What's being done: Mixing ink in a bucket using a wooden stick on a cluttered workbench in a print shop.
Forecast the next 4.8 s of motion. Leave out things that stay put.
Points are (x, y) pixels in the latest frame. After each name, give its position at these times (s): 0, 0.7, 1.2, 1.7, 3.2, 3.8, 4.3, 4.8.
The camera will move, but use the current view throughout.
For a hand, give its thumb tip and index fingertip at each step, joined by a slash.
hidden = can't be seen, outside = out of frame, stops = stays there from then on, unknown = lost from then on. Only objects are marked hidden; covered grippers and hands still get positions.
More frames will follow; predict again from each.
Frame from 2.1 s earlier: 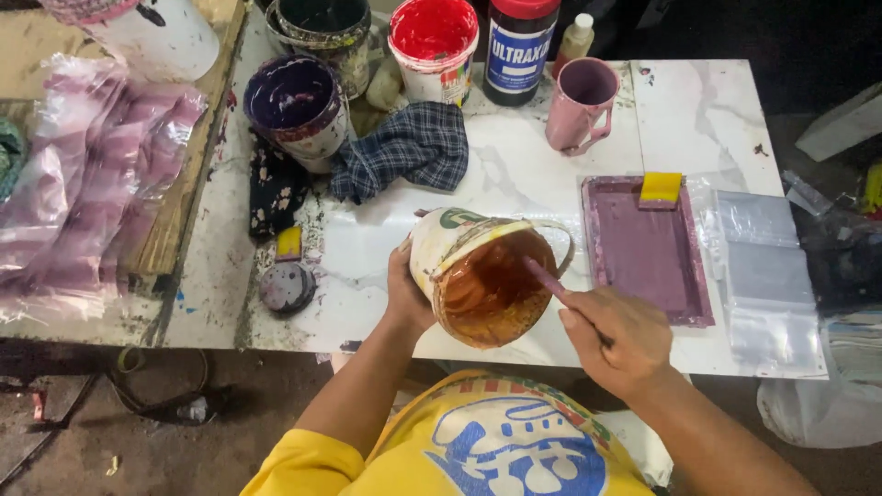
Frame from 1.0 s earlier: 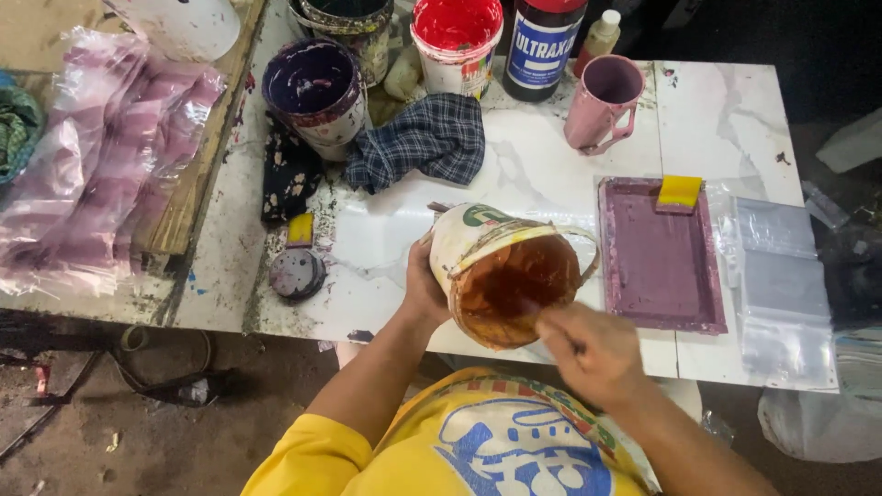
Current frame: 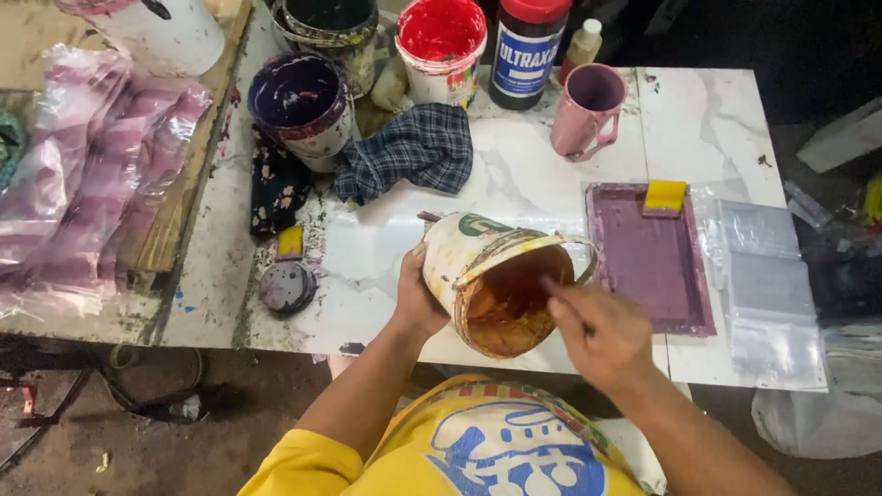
pink-stained wooden stirring stick: (562, 299) (560, 296) (521, 339) (539, 290) (521, 346) (557, 314) (518, 344) (573, 328)
right hand: (545, 308)/(547, 315) (548, 310)/(545, 308) (530, 345)/(531, 346) (533, 311)/(532, 308) (528, 346)/(523, 353) (549, 320)/(550, 319) (522, 347)/(519, 341) (606, 364)/(600, 347)

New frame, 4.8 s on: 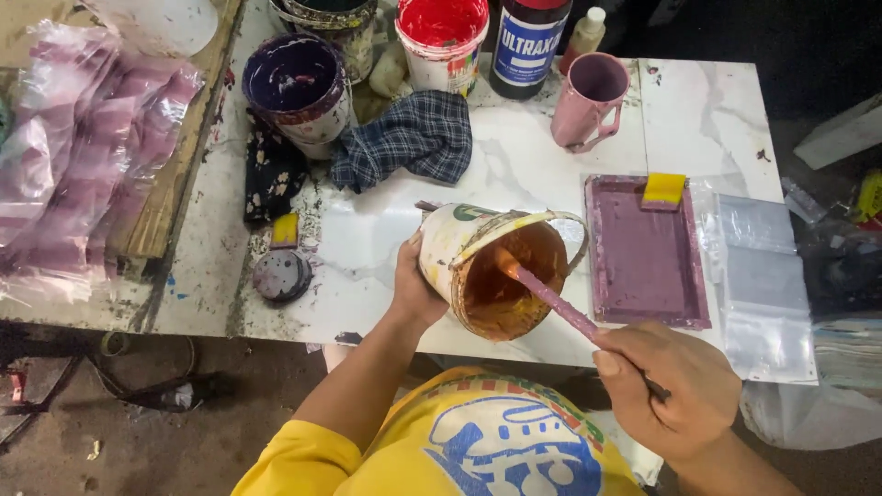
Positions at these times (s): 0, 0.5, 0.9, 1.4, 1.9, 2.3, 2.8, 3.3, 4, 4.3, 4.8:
pink-stained wooden stirring stick: (575, 318) (576, 313) (576, 307) (519, 321) (530, 321) (512, 335) (543, 301) (515, 319) (508, 330) (513, 329) (525, 303)
right hand: (608, 354)/(602, 338) (611, 341)/(605, 329) (607, 330)/(602, 317) (516, 334)/(518, 319) (527, 325)/(523, 327) (522, 338)/(521, 342) (536, 310)/(534, 311) (514, 321)/(513, 315) (505, 332)/(506, 326) (517, 332)/(515, 330) (517, 309)/(513, 309)

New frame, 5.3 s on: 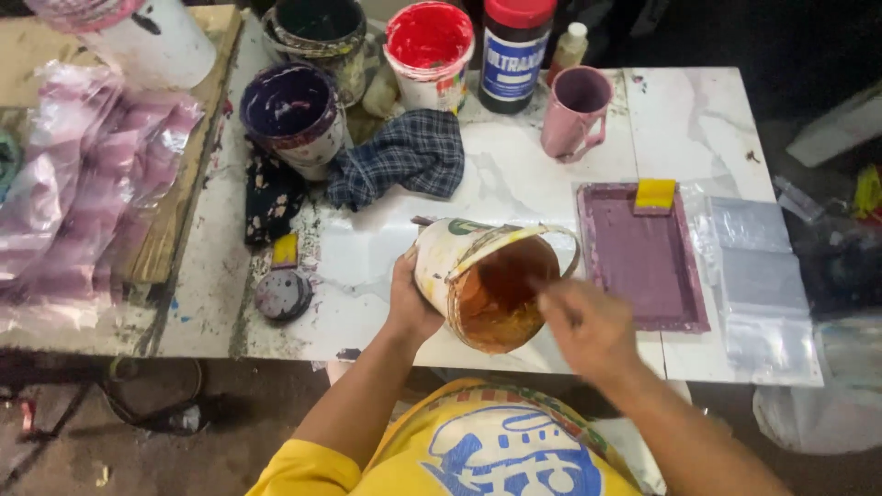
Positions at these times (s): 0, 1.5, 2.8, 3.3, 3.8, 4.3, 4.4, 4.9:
white bucket of orange ink: (489, 284) (493, 287) (488, 279) (490, 284) (471, 276) (487, 286) (482, 285) (473, 273)
pink-stained wooden stirring stick: (544, 292) (538, 286) (496, 331) (536, 278) (510, 329) (502, 318) (529, 281) (502, 323)
left hand: (418, 248)/(454, 234) (421, 240)/(455, 229) (414, 241)/(447, 223) (412, 246)/(450, 233) (402, 244)/(433, 222) (417, 250)/(447, 232) (413, 250)/(441, 233) (406, 241)/(436, 225)
right hand: (537, 306)/(532, 302) (529, 295)/(523, 298) (489, 338)/(489, 332) (522, 290)/(523, 298) (510, 325)/(517, 329) (499, 324)/(496, 323) (518, 297)/(518, 291) (511, 327)/(510, 328)

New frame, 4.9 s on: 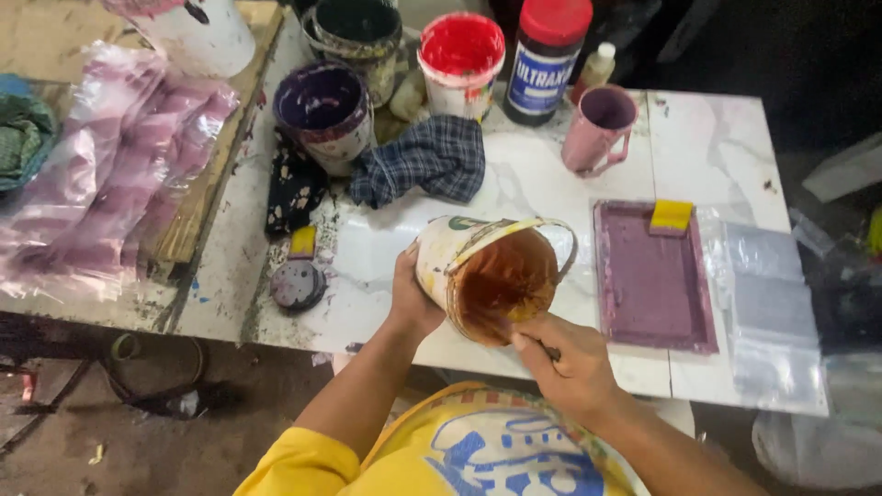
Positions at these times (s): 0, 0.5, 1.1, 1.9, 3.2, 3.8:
white bucket of orange ink: (487, 278) (487, 285) (482, 278) (484, 272) (578, 267) (564, 261)
pink-stained wooden stirring stick: (515, 328) (518, 336) (518, 316) (530, 320) (657, 286) (652, 297)
left hand: (423, 242)/(453, 229) (429, 244)/(456, 227) (423, 250)/(453, 228) (424, 245)/(454, 225) (515, 235)/(539, 221) (499, 227)/(526, 217)
right hand: (524, 332)/(523, 334) (533, 350)/(527, 339) (532, 336)/(528, 328) (548, 340)/(542, 327) (730, 320)/(718, 312) (710, 327)/(700, 320)

